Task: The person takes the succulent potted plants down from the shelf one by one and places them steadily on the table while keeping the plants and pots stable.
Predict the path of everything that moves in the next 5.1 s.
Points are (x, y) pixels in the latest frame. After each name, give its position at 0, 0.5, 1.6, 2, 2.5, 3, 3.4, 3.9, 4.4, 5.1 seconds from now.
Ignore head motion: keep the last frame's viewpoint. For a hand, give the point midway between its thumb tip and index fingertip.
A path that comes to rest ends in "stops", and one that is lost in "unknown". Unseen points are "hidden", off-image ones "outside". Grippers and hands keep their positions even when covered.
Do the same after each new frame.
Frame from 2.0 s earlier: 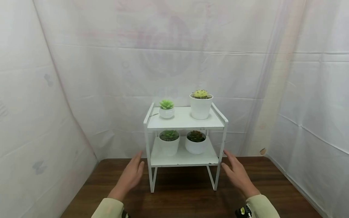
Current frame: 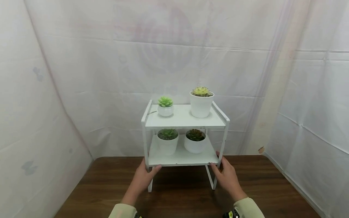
right hand: (210, 158) (210, 158) (211, 161) (214, 161) (213, 163) (207, 162) (206, 159) (202, 154) (199, 150) (199, 144)

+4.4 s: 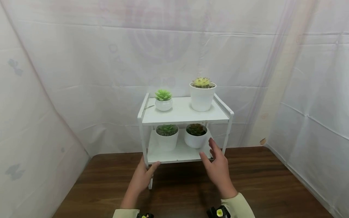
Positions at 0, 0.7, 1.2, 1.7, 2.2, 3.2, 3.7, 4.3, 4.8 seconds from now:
right hand: (201, 146) (201, 140) (199, 137) (198, 135) stops

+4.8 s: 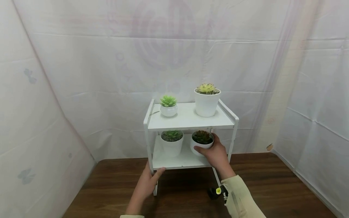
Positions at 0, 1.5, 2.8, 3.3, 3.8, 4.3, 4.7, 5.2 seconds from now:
reddish-green succulent in round white pot: (202, 142) (203, 150) (210, 161) (212, 163) (216, 166) (221, 169) (224, 171) (228, 173)
right hand: (200, 140) (201, 146) (207, 156) (210, 159) (213, 162) (218, 165) (221, 166) (226, 169)

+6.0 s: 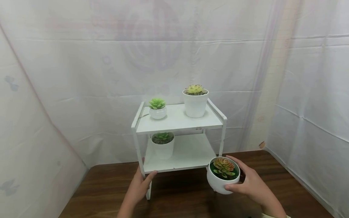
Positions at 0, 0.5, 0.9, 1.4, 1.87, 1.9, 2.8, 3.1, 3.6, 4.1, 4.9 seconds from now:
reddish-green succulent in round white pot: (224, 174) (225, 176) (228, 176) (232, 174) (234, 173) (235, 173) (237, 170) (237, 169) (235, 169) (234, 169) (232, 171)
right hand: (221, 169) (223, 171) (226, 171) (229, 170) (232, 168) (233, 168) (235, 165) (235, 165) (233, 165) (232, 166) (230, 169)

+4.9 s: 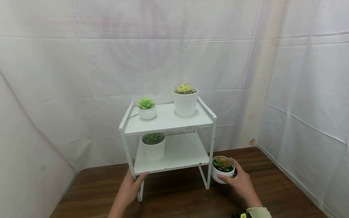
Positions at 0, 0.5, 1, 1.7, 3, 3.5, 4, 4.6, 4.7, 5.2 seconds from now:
right hand: (221, 167) (219, 169) (218, 170) (219, 171) (219, 170) (221, 167) (221, 164) (221, 161) stops

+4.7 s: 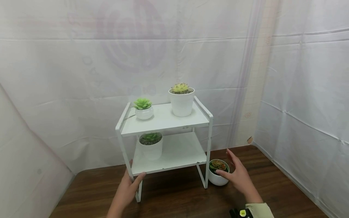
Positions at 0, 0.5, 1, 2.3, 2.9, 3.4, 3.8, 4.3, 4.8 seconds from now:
right hand: (218, 160) (217, 158) (217, 157) (210, 161) (208, 162) (206, 162) (203, 162) (200, 162) (193, 159)

